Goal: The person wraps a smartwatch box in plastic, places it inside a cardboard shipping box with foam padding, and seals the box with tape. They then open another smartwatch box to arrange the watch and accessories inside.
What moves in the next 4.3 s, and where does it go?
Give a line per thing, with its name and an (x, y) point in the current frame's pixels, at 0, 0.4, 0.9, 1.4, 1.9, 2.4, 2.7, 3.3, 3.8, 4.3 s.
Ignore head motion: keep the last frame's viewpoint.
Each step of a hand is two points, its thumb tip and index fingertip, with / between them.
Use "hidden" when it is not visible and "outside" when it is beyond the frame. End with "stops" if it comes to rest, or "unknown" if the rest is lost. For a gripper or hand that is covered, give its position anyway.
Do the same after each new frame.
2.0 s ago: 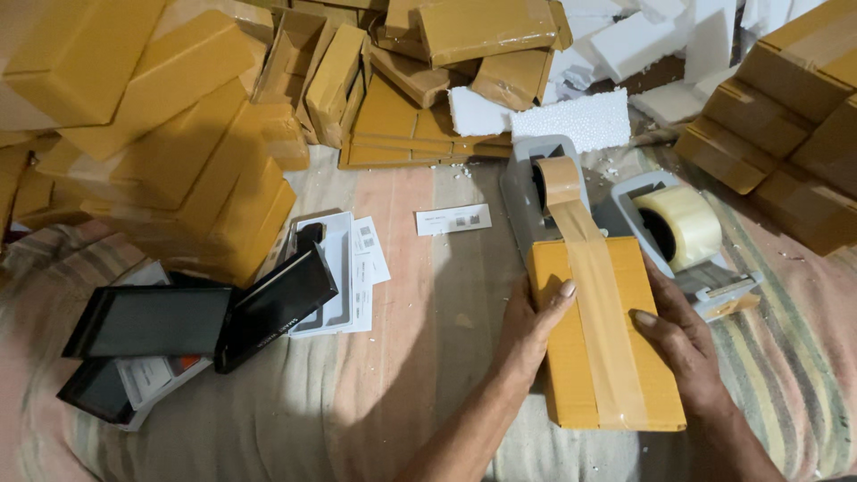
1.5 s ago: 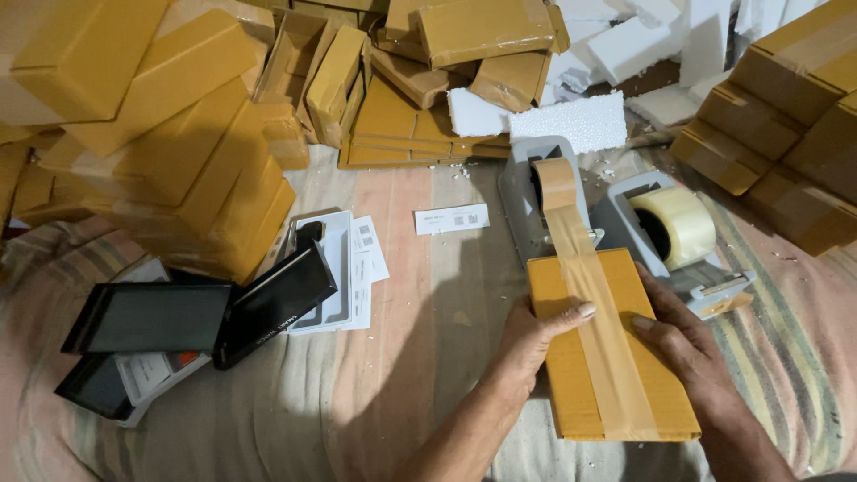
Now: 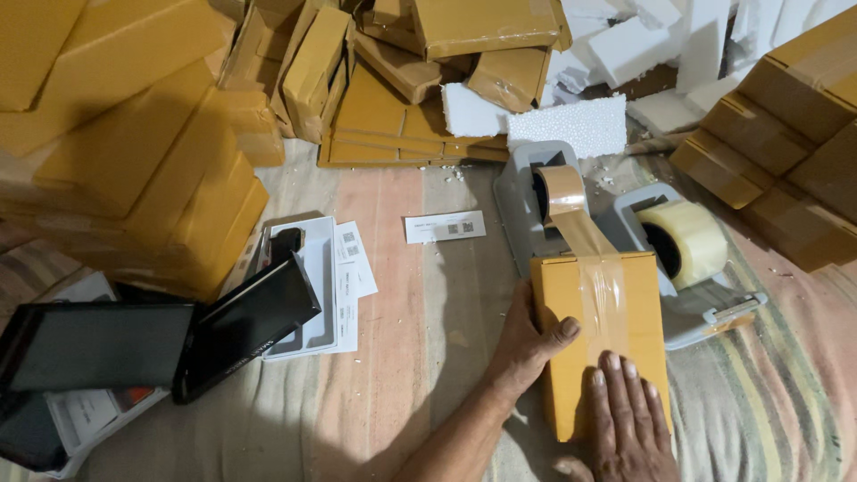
yellow-brown cardboard shipping box: (603, 345) (595, 346) (604, 350) (602, 352) (603, 351) (600, 329) (598, 327) (596, 319) (614, 362) (607, 385)
left hand: (573, 326)/(551, 278) (569, 323)/(547, 277) (574, 323)/(548, 266) (590, 301)/(555, 257) (592, 294)/(567, 263) (603, 304)/(581, 271) (604, 307)/(566, 261) (591, 281)/(582, 251) (585, 260)/(594, 267) (573, 285)/(578, 288)
right hand: (551, 446)/(598, 360) (541, 358)/(591, 274) (617, 307)/(656, 249) (606, 294)/(621, 256) (611, 293)/(634, 260) (615, 266)/(651, 251) (659, 251)/(676, 236) (666, 236)/(670, 218) (670, 253)/(674, 237) (637, 288)/(640, 275)

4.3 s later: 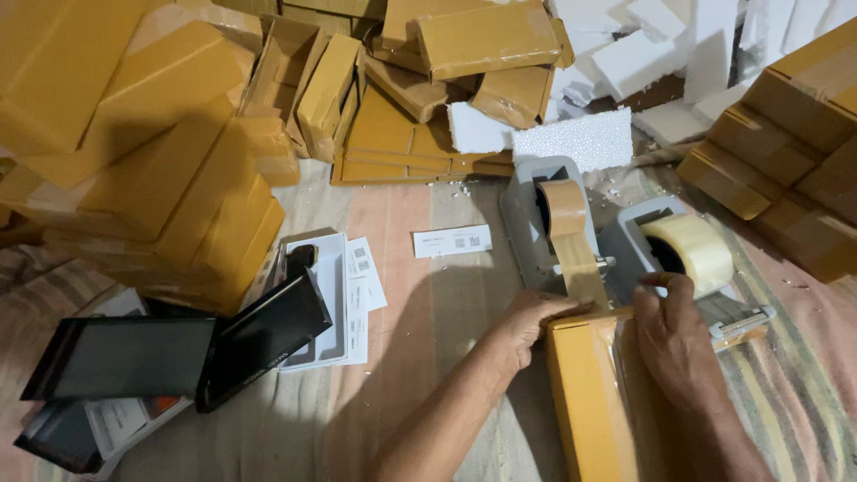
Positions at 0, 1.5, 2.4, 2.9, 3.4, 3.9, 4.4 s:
yellow-brown cardboard shipping box: (616, 399) (639, 436) outside outside outside (551, 373) (551, 377)
left hand: (580, 298)/(586, 300) (627, 338)/(607, 357) outside outside outside (578, 461)/(589, 431) (567, 438)/(546, 374)
right hand: (643, 301)/(647, 288) (717, 384)/(727, 345) outside outside outside (622, 457)/(605, 431) (613, 457)/(598, 435)

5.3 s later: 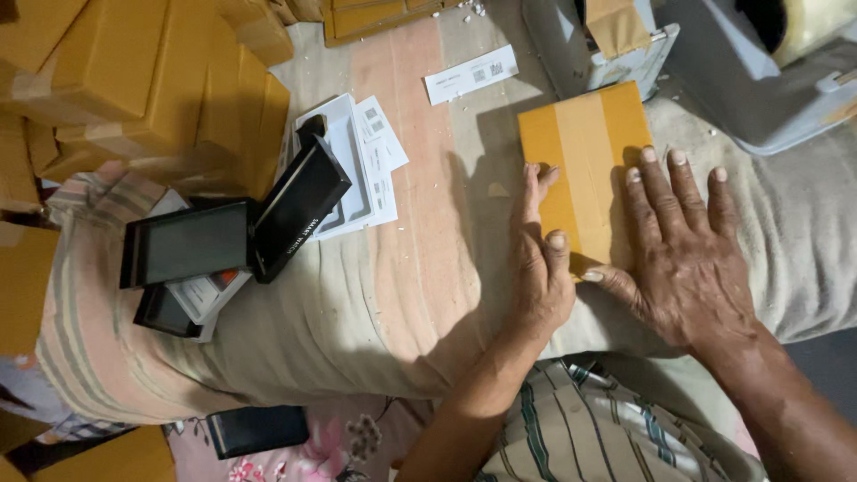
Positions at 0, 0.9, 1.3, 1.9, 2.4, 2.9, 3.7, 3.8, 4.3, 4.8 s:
yellow-brown cardboard shipping box: (589, 181) (600, 187) (595, 182) (597, 183) (596, 182) (597, 182) (596, 182) (598, 182) (599, 182) (579, 212)
left hand: (555, 236)/(526, 170) (527, 238)/(531, 175) (579, 264)/(528, 217) (561, 262)/(533, 217) (561, 263)/(534, 216) (561, 264)/(535, 217) (558, 263)/(536, 215) (547, 257)/(533, 214) (544, 183)/(625, 159) (565, 274)/(655, 151)
right hand: (584, 273)/(637, 174) (663, 283)/(699, 186) (621, 255)/(677, 210) (633, 229)/(665, 209) (640, 204)/(668, 196) (621, 224)/(666, 196) (645, 193)/(664, 186) (683, 205)/(675, 189) (665, 308)/(675, 266) (668, 306)/(684, 253)

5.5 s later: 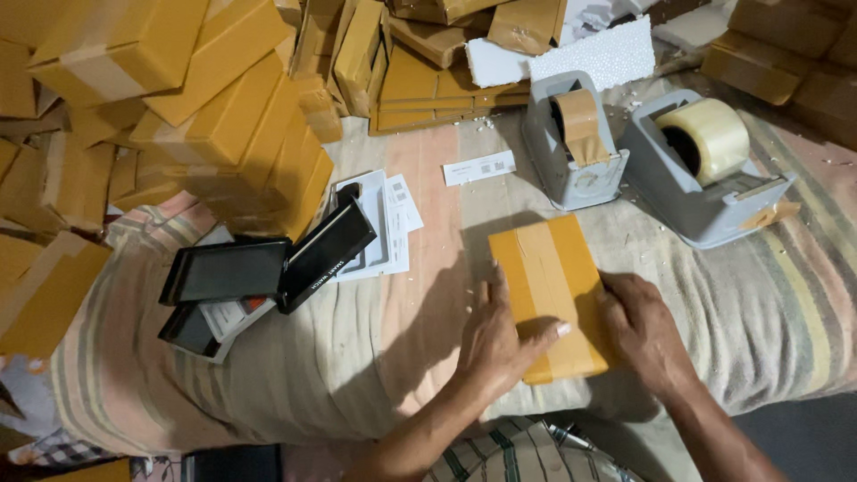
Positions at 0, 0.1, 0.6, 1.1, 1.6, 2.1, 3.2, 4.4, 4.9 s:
yellow-brown cardboard shipping box: (550, 299) (554, 302) (562, 305) (562, 305) (562, 305) (562, 305) (562, 313) (563, 309) (582, 260)
short strip of brown tape: hidden hidden hidden (599, 137) (605, 181) (600, 193) (554, 232) (548, 234) (589, 207)
left hand: (564, 330)/(491, 260) (559, 325)/(492, 257) (564, 190)/(554, 178) (571, 186)/(569, 176) (567, 182)/(565, 189) (601, 171)/(591, 193) (538, 241)/(534, 240) (529, 247)/(487, 234) (570, 226)/(528, 183)
right hand: (606, 295)/(601, 275) (609, 298)/(607, 280) (610, 141)/(628, 116) (614, 142)/(639, 113) (620, 190)/(642, 176) (613, 205)/(620, 206) (560, 222)/(555, 176) (577, 253)/(607, 188) (583, 229)/(634, 172)

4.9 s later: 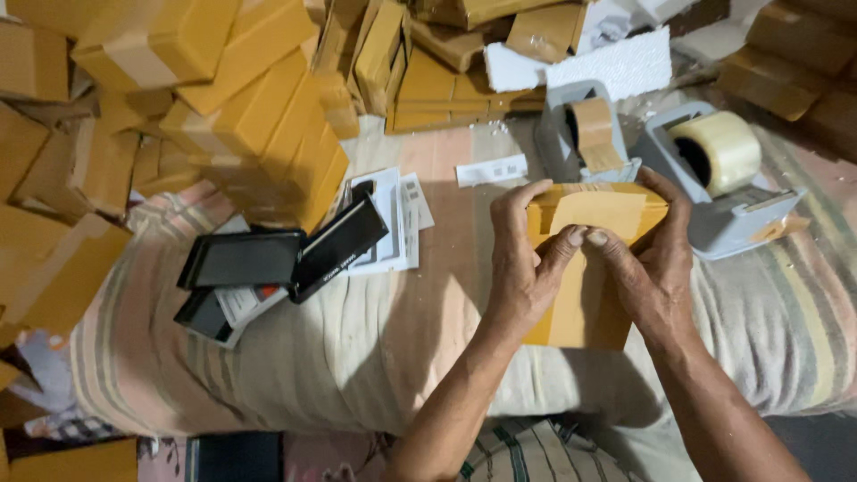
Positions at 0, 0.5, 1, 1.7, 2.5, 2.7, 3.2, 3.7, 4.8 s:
short strip of brown tape: (599, 214) (600, 226) (596, 224) (592, 245) (584, 263) (596, 266) (591, 271) (592, 268) (589, 246)
left hand: (579, 231)/(540, 188) (573, 227)/(551, 200) (590, 238)/(564, 212) (579, 241)/(546, 242) (536, 243)/(529, 216) (550, 252)/(548, 232) (545, 272)/(540, 229) (532, 253)/(543, 233) (556, 251)/(531, 208)
right hand: (592, 235)/(645, 182) (619, 230)/(659, 198) (598, 231)/(637, 211) (630, 239)/(656, 237) (663, 242)/(670, 221) (649, 249)/(671, 234) (668, 258)/(664, 242) (666, 254)/(670, 234) (666, 233)/(662, 207)

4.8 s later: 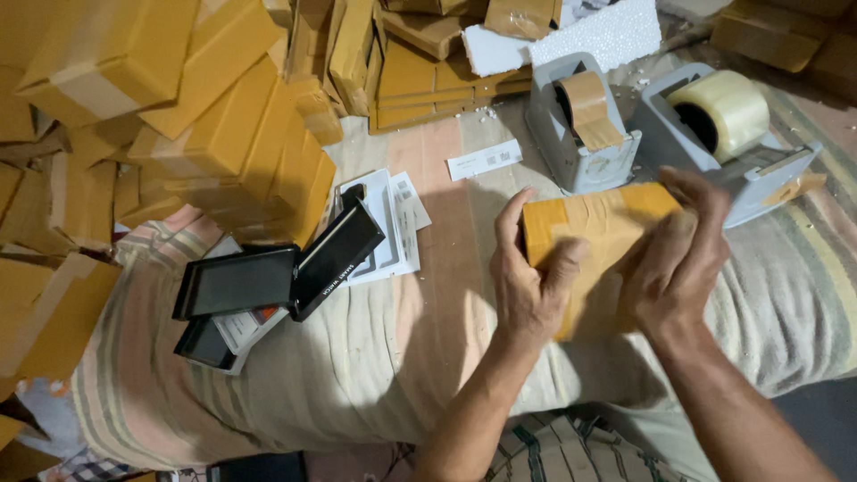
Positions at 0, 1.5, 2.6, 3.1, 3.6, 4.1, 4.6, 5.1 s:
yellow-brown cardboard shipping box: (597, 258) (574, 316) (574, 319) (577, 320) (571, 320) (566, 327) (559, 282) (557, 280)
short strip of brown tape: (599, 230) hidden hidden (547, 257) hidden hidden hidden hidden
left hand: (567, 242)/(533, 197) (503, 278)/(514, 269) (516, 286)/(511, 273) (507, 286)/(512, 278) (552, 222)/(527, 216) (581, 230)/(545, 245) (476, 234)/(478, 242) (472, 239)/(472, 234)
right hand: (683, 210)/(672, 181) (523, 354)/(548, 265) (511, 343)/(520, 256) (608, 363)/(627, 302) (587, 362)/(631, 300) (607, 348)/(625, 304) (634, 269)/(652, 229) (488, 292)/(493, 236)

